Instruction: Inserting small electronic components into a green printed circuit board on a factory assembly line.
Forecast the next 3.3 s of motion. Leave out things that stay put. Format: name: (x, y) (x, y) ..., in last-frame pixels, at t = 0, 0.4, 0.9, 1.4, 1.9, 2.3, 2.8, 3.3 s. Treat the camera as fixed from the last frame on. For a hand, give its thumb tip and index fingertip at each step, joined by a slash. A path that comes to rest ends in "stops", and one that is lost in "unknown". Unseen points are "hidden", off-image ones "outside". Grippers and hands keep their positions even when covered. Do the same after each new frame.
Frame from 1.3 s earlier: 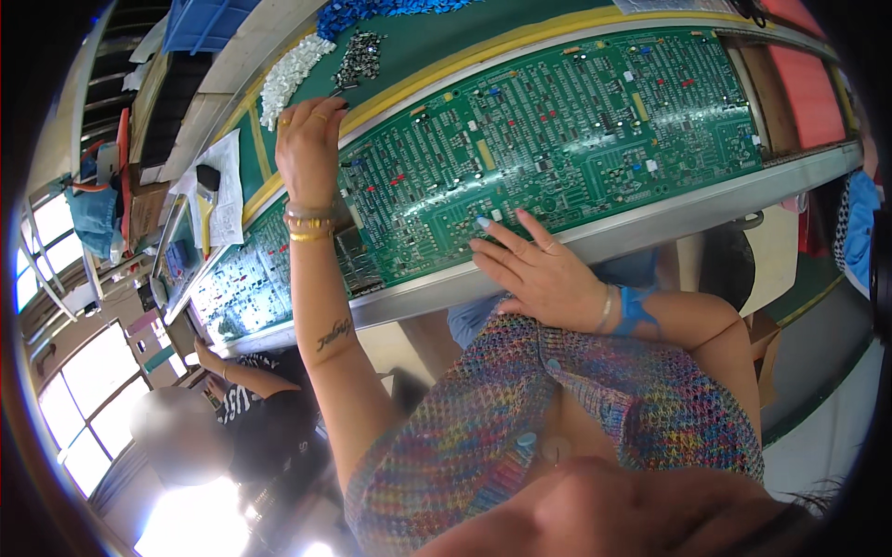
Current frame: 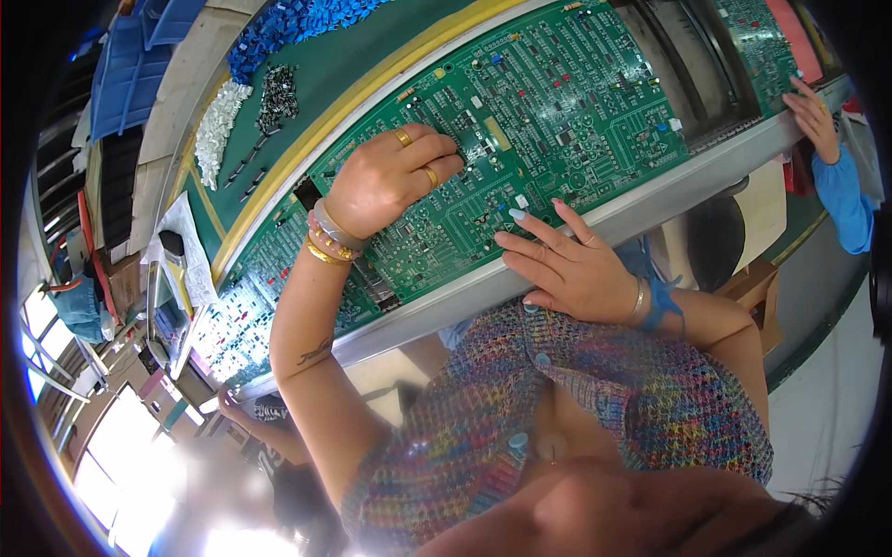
small black electronic component: (461, 150) (463, 150) (463, 150) (458, 152) (446, 152) (445, 134) (459, 133) (450, 146)
left hand: (436, 183)/(457, 163) (439, 180)/(459, 159) (437, 172)/(456, 157) (430, 179)/(449, 166) (420, 181)/(454, 161) (425, 164)/(458, 149) (440, 166)/(451, 153) (426, 177)/(454, 156)
right hand: (530, 304)/(513, 259) (534, 307)/(512, 260) (532, 303)/(515, 259) (532, 299)/(513, 261) (534, 290)/(510, 253) stops

